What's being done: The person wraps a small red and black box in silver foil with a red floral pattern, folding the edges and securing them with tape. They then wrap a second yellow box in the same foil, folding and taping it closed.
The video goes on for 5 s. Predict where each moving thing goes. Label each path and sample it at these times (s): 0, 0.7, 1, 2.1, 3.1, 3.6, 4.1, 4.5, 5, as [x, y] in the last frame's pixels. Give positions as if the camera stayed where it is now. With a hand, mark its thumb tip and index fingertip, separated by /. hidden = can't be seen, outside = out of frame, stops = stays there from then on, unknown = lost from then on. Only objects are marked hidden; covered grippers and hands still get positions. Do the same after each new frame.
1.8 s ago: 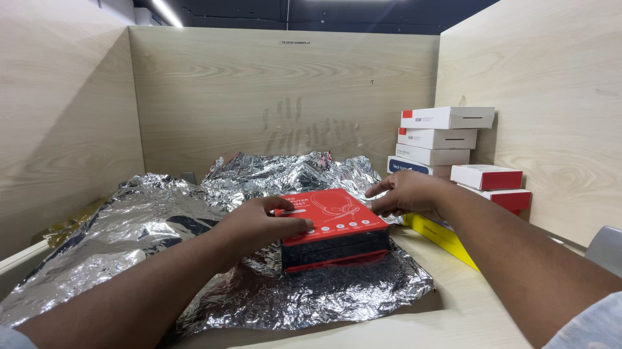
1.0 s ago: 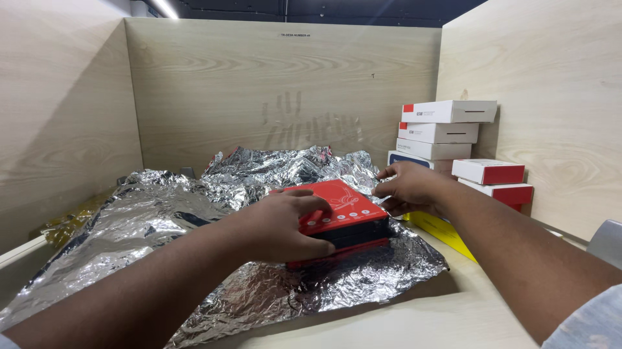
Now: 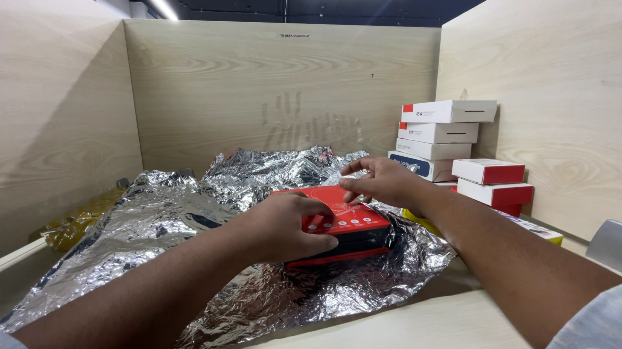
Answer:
red and black headset box: [333, 223] [336, 221] [335, 221] [329, 225] [332, 218] [323, 205] [326, 216] [324, 233] [338, 262]
silver foil sheet with red floral pattern: [272, 271] [277, 272] [277, 274] [271, 273] [279, 272] [308, 268] [289, 266] [278, 279] [276, 293]
left hand: [332, 247]/[327, 222] [331, 250]/[318, 221] [332, 250]/[319, 223] [323, 253]/[320, 223] [337, 254]/[330, 217] [365, 238]/[331, 223] [278, 190]/[254, 186] [250, 188]/[225, 198] [255, 206]/[241, 207]
right hand: [344, 185]/[344, 176] [348, 205]/[340, 193] [342, 205]/[333, 201] [347, 175]/[347, 179] [349, 198]/[357, 185] [358, 198]/[358, 190] [351, 204]/[371, 200] [348, 222]/[374, 212] [369, 246]/[374, 238]

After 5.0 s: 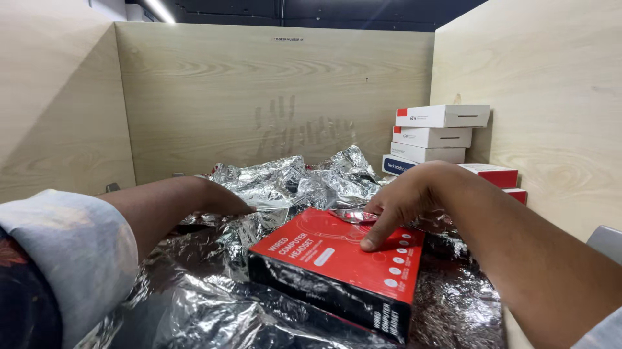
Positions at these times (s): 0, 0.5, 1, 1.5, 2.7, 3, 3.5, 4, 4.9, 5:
red and black headset box: [338, 265] [351, 305] [354, 293] [306, 205] [287, 203] [283, 210] [294, 215] stops
silver foil sheet with red floral pattern: [277, 296] [248, 271] [271, 212] [286, 253] [285, 257] [285, 257] [299, 258] [300, 259] [300, 254] [300, 254]
left hand: [256, 209]/[242, 209] [264, 210]/[247, 215] [269, 178]/[262, 199] [208, 156]/[221, 192] [227, 217]/[198, 172] [271, 215]/[263, 175] [275, 242]/[271, 202] stops
right hand: [370, 249]/[375, 240] [394, 299]/[346, 275] [405, 261]/[332, 238] [332, 182]/[315, 136] [300, 222]/[303, 192] [305, 210]/[304, 196] [313, 189]/[301, 174] [306, 191]/[307, 189] [321, 198]/[335, 188] [319, 197]/[325, 174]

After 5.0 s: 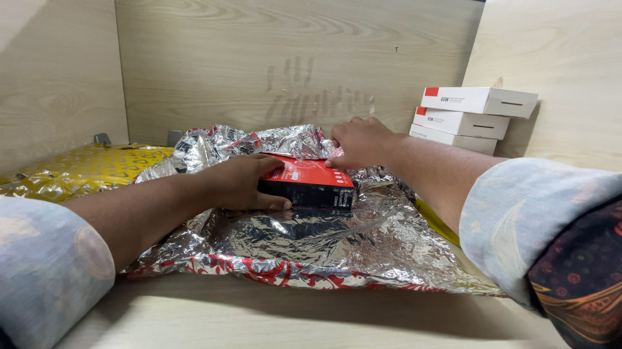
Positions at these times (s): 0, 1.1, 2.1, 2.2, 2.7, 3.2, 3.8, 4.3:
red and black headset box: [306, 181] [298, 181] [294, 188] [295, 187] [316, 193] [292, 170] [290, 170] [327, 193]
silver foil sheet with red floral pattern: [306, 223] [292, 232] [285, 232] [285, 232] [311, 229] [325, 223] [324, 220] [341, 208]
left hand: [285, 209]/[281, 165] [249, 157]/[240, 135] [295, 172]/[287, 154] [295, 194]/[289, 164] [320, 219]/[305, 169] [270, 288]/[304, 258] [264, 273]/[266, 276] [273, 210]/[261, 209]
right hand: [330, 167]/[339, 144] [290, 209]/[292, 158] [294, 171]/[299, 158] [297, 178]/[289, 170] [294, 186]/[298, 169] [290, 186]/[294, 159] [292, 188]/[293, 158] [300, 190]/[290, 169]

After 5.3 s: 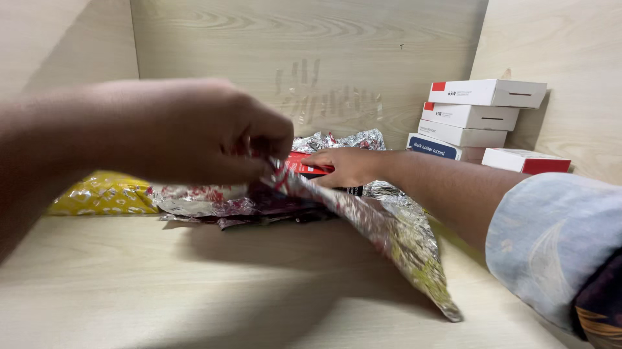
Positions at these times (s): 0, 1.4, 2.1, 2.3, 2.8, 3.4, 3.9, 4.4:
red and black headset box: [311, 170] [329, 170] hidden hidden hidden hidden hidden hidden
silver foil sheet with red floral pattern: [326, 199] [295, 177] [296, 135] [300, 132] [298, 140] [308, 149] [305, 161] [304, 172]
left hand: [264, 172]/[258, 176] [201, 125]/[212, 126] [221, 147]/[227, 149] [204, 121]/[212, 128] [225, 148]/[228, 149] [233, 164]/[235, 170] [224, 140]/[230, 150] [220, 138]/[188, 157]
right hand: [318, 185]/[305, 161] [439, 236]/[379, 184] [402, 139]/[395, 143] [404, 134]/[397, 145] [386, 133]/[381, 147] [384, 146]/[386, 150] [377, 148]/[381, 156] [362, 162]/[378, 159]

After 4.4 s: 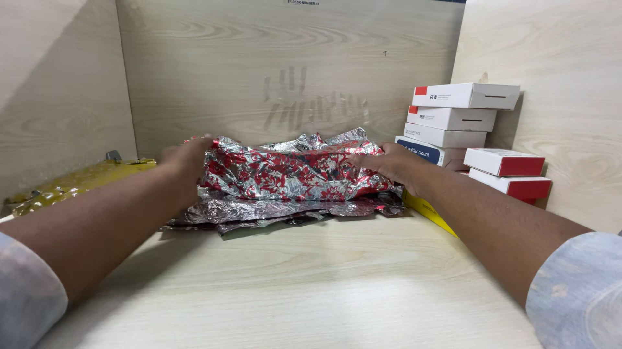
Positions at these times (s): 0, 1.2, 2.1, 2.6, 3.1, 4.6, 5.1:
red and black headset box: hidden hidden hidden [289, 161] [236, 148] [156, 147] [155, 97]
silver foil sheet with red floral pattern: [294, 172] [299, 161] [270, 129] [277, 161] [236, 149] [133, 121] [140, 114]
pile of crumpled silver foil sheets: [282, 211] [282, 211] [282, 211] [368, 171] [338, 166] [294, 148] [288, 163]
left hand: [208, 139]/[175, 159] [283, 144]/[289, 150] [211, 90]/[224, 94] [241, 124]/[263, 134] [204, 103]/[222, 105] [170, 96]/[194, 115] [161, 68]/[188, 93]
right hand: [349, 160]/[366, 156] [354, 191]/[362, 149] [387, 129]/[362, 149] [354, 147]/[343, 156] [323, 203]/[311, 197] [277, 187]/[281, 175] [275, 187]/[270, 152]

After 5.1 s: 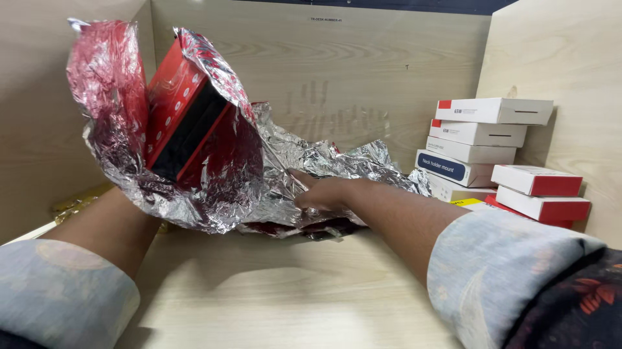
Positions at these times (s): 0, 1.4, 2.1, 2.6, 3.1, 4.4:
silver foil sheet with red floral pattern: [175, 136] [304, 199] [324, 193] [344, 183] [326, 184] [334, 167]
pile of crumpled silver foil sheets: [311, 184] [402, 193] stops
left hand: [196, 94]/[219, 116] [318, 196]/[309, 160] [328, 178]/[340, 176] [323, 208]/[326, 197] [308, 179]/[320, 169] [324, 158]/[331, 158]
right hand: [297, 206]/[293, 171] [342, 168]/[333, 172] [354, 177]/[352, 182] [354, 167]/[338, 173] [323, 180]/[336, 188] [323, 162]/[314, 164]

